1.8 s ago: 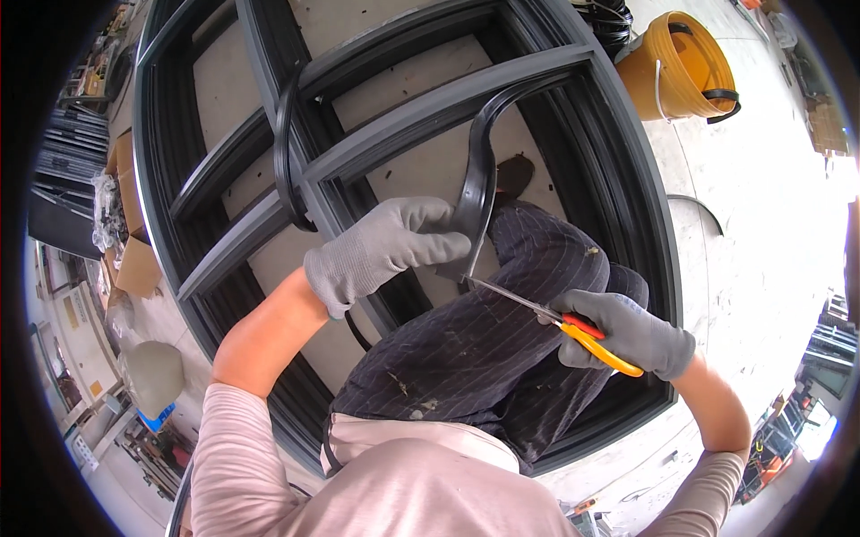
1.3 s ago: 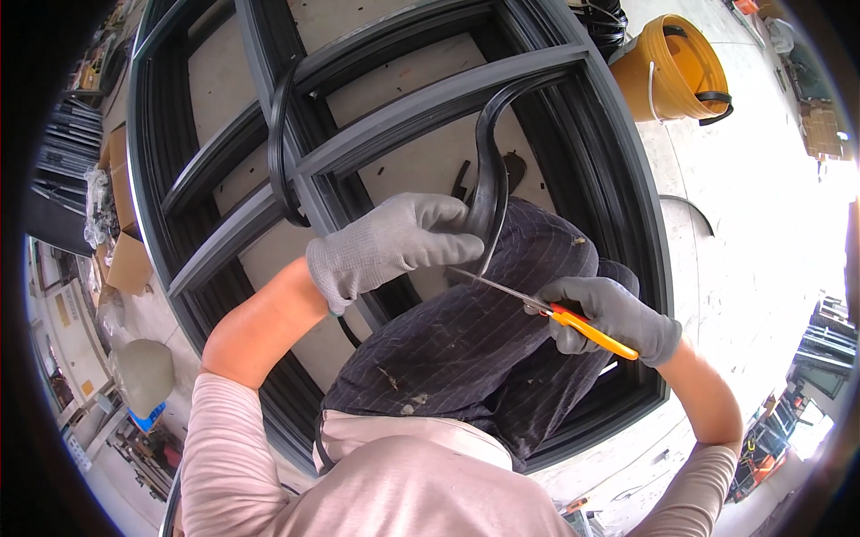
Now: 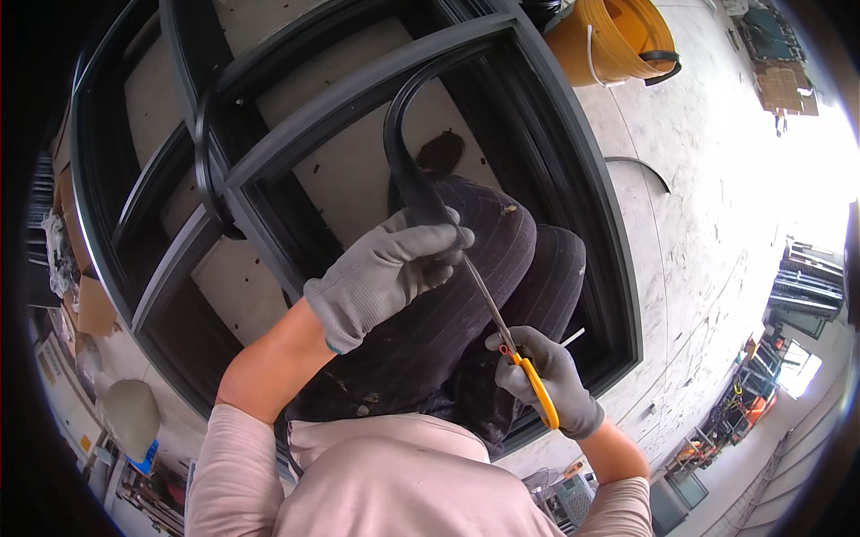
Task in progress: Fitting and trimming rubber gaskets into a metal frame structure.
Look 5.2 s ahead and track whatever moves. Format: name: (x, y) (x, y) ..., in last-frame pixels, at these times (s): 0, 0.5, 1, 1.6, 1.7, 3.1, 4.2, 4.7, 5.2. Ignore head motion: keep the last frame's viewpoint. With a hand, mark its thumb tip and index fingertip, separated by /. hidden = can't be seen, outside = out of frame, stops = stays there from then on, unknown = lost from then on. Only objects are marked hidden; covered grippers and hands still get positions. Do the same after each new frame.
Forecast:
scissors with yellow and red handles: (512, 352) (510, 346) (499, 344) (524, 315) (523, 313) (528, 313) (621, 375) (630, 370) (630, 370)
black rubber gasket strip: (396, 141) (407, 139) (413, 137) (396, 137) (395, 138) (422, 135) (369, 105) (362, 111) (362, 114)
left hand: (441, 230)/(455, 220) (455, 237)/(462, 224) (456, 234)/(464, 223) (412, 251)/(406, 242) (412, 252)/(405, 242) (393, 274)/(415, 263) (252, 175)/(249, 158) (257, 190)/(252, 184) (269, 205)/(266, 193)
right hand: (499, 374)/(493, 350) (506, 368)/(489, 342) (487, 358)/(479, 341) (512, 352)/(516, 329) (511, 352)/(519, 329) (521, 357)/(515, 315) (629, 365)/(632, 362) (462, 172)/(453, 167) (312, 147)/(311, 162)

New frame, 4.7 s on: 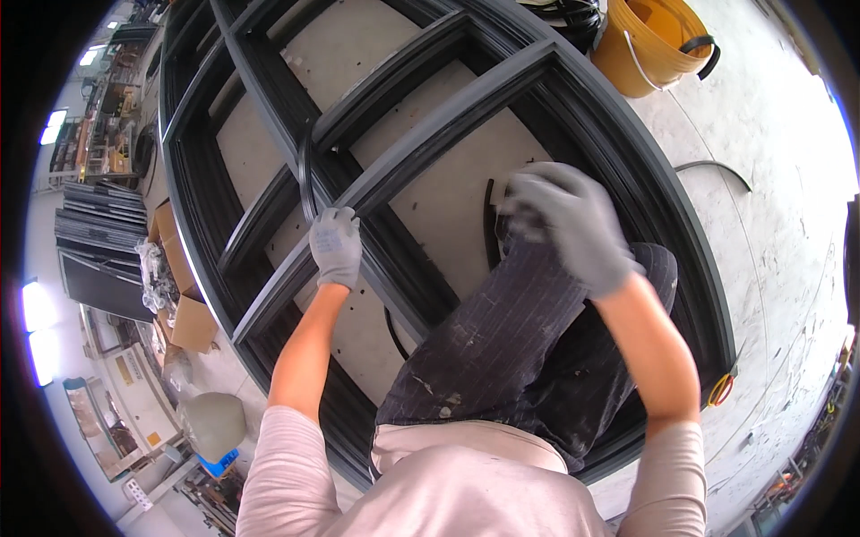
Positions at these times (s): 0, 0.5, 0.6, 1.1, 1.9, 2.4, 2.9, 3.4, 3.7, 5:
black rubber gasket strip: (443, 150) (443, 152) (448, 153) (468, 154) (463, 152) (455, 151) (452, 151) (452, 153) (456, 149) (478, 129)
left hand: (357, 224)/(351, 218) (368, 237)/(365, 225) (370, 236)/(367, 223) (367, 234)/(344, 196) (358, 223)/(347, 199) (343, 217)/(343, 193) (352, 222)/(342, 196) (357, 218)/(343, 194) (358, 216)/(344, 193) (368, 206)/(349, 188)
right hand: (529, 188)/(523, 186) (403, 185)/(404, 198) (404, 186)/(407, 194) (411, 178)/(416, 178) (402, 181)/(407, 184) (394, 182)/(403, 183) (391, 179)/(401, 182) (392, 182)/(401, 190) (394, 179)/(404, 183) (437, 146)/(442, 151)

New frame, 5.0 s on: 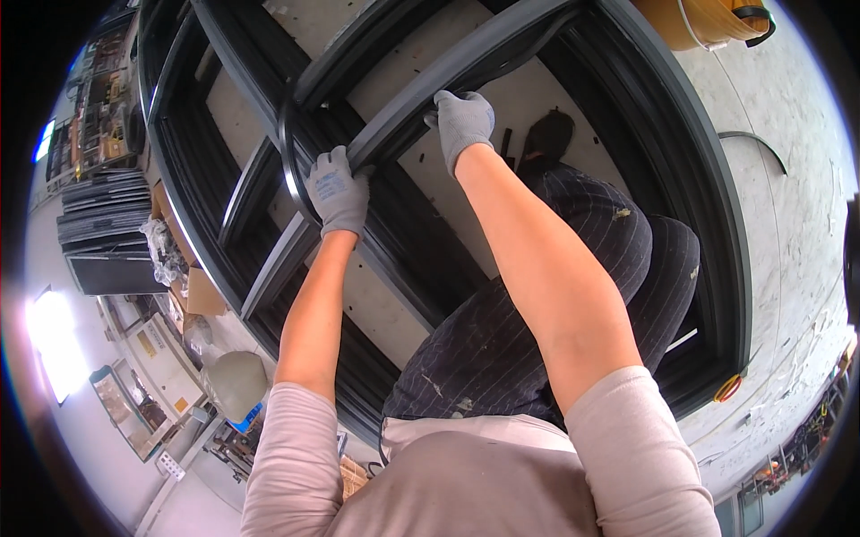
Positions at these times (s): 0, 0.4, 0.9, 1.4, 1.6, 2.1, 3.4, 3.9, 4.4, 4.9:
black rubber gasket strip: (493, 75) (496, 68) (507, 41) (495, 48) (498, 44) (534, 31) (558, 35) (581, 19) (603, 24) (611, 30)
left hand: (367, 169)/(344, 151) (378, 159)/(352, 139) (401, 149)/(377, 123) (418, 133)/(388, 110) (423, 127)/(390, 107) (444, 109)/(418, 80) (481, 63)/(459, 37) (505, 50)/(479, 22) (537, 20)/outside (564, 0)/outside
right hand: (443, 98)/(451, 101) (445, 100)/(455, 96) (498, 65)/(513, 70) (498, 71)/(511, 64) (496, 71)/(510, 63) (530, 51)/(534, 53) (516, 36)/(524, 44) (538, 27)/(539, 30) (559, 23)/(542, 33) (560, 45)/(545, 51)

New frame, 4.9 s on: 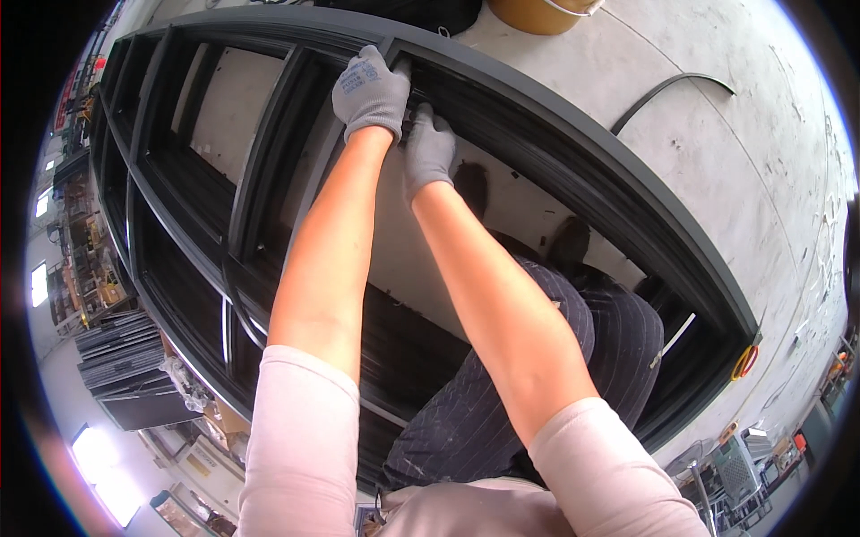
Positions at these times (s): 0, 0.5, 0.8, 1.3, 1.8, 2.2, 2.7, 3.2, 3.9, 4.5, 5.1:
black rubber gasket strip: (403, 114) (359, 179) stops
left hand: (404, 66)/(373, 63) (329, 247)/(295, 216) (317, 275)/(288, 257) (364, 155)/(330, 143) (348, 185)/(322, 152) (311, 292)/(284, 268) (318, 261)/(287, 250) (373, 146)/(331, 134) (387, 100)/(360, 71) (305, 303)/(281, 264) (298, 296)/(266, 275)
right hand: (426, 110)/(419, 121) (412, 106)/(402, 116) (420, 110)/(408, 119) (439, 105)/(426, 113) (411, 90)/(398, 103) (506, 176)/(481, 174) (474, 173)/(459, 180) (501, 181)/(487, 189) (595, 207)/(580, 205) (584, 218)/(581, 211) (503, 317)/(503, 318)

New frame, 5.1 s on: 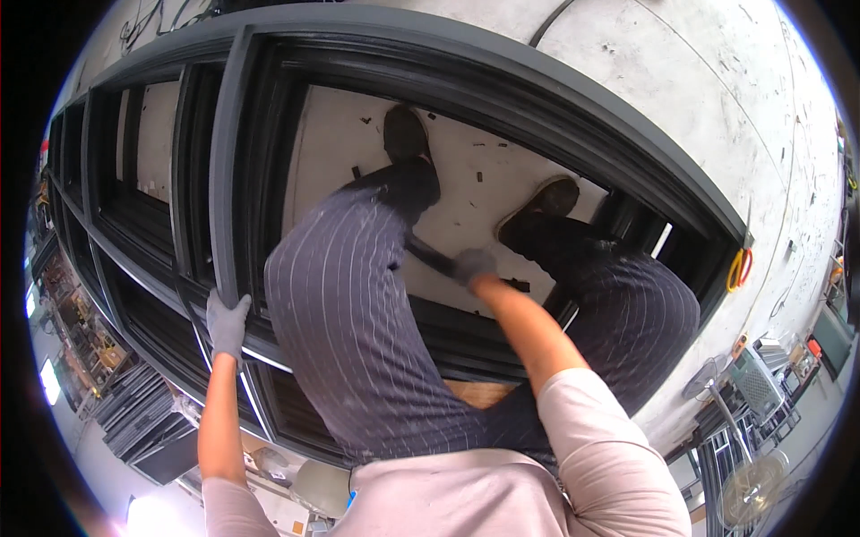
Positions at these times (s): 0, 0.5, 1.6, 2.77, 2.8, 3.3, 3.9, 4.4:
scissors with yellow and red handles: (742, 262) (742, 262) (742, 262) (742, 262) (742, 262) (728, 245) (678, 345) (499, 449)
black rubber gasket strip: (438, 259) (474, 285) (473, 252) (519, 389) (498, 403) (445, 471) (440, 495) (430, 463)
left hand: (245, 301)/(214, 290) (248, 323)/(209, 320) (249, 273)/(218, 274) unknown
right hand: (458, 268)/(460, 269) (434, 272)/(435, 276) (462, 245)/(466, 256) (568, 406)/(591, 368) (576, 414)/(600, 381) (728, 251)/(737, 240) (660, 350)/(665, 311) (470, 466)/(467, 418)

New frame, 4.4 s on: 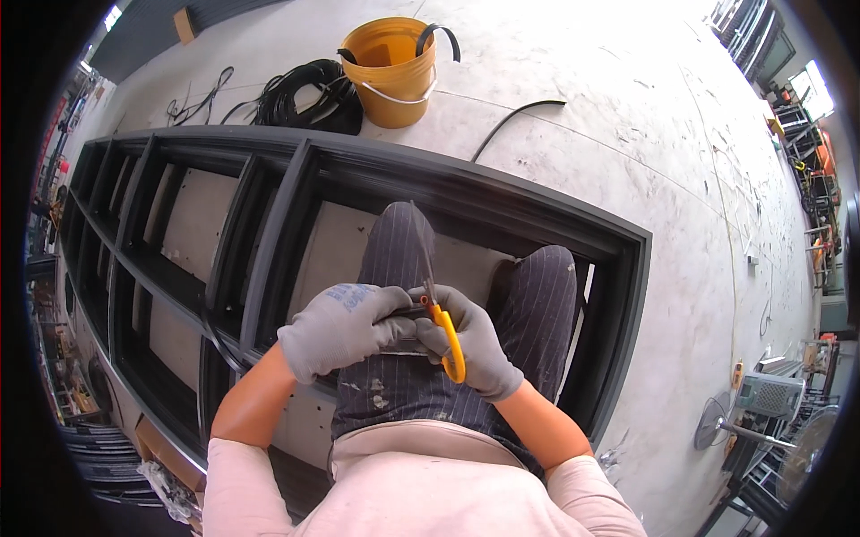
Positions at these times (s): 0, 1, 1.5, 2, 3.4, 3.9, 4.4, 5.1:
scissors with yellow and red handles: (435, 309) (442, 372) (434, 375) (500, 378) (521, 328) (468, 277) (442, 279) (494, 411)
black rubber gasket strip: (392, 346) (401, 336) (396, 337) (397, 340) (374, 294) (386, 274) (400, 363) (418, 251)
left hand: (405, 321)/(400, 305) (397, 311)/(401, 302) (388, 309)/(397, 299) (388, 325)/(392, 321) (335, 201)/(362, 178) (305, 240)/(317, 219) (329, 379)/(341, 371) (410, 317)/(413, 290)
right hand: (419, 330)/(415, 299) (427, 392)/(420, 366) (414, 383)/(413, 370) (485, 398)/(479, 387) (494, 356)/(492, 308) (437, 286)/(453, 243) (425, 292)/(426, 258) (480, 446)/(486, 414)

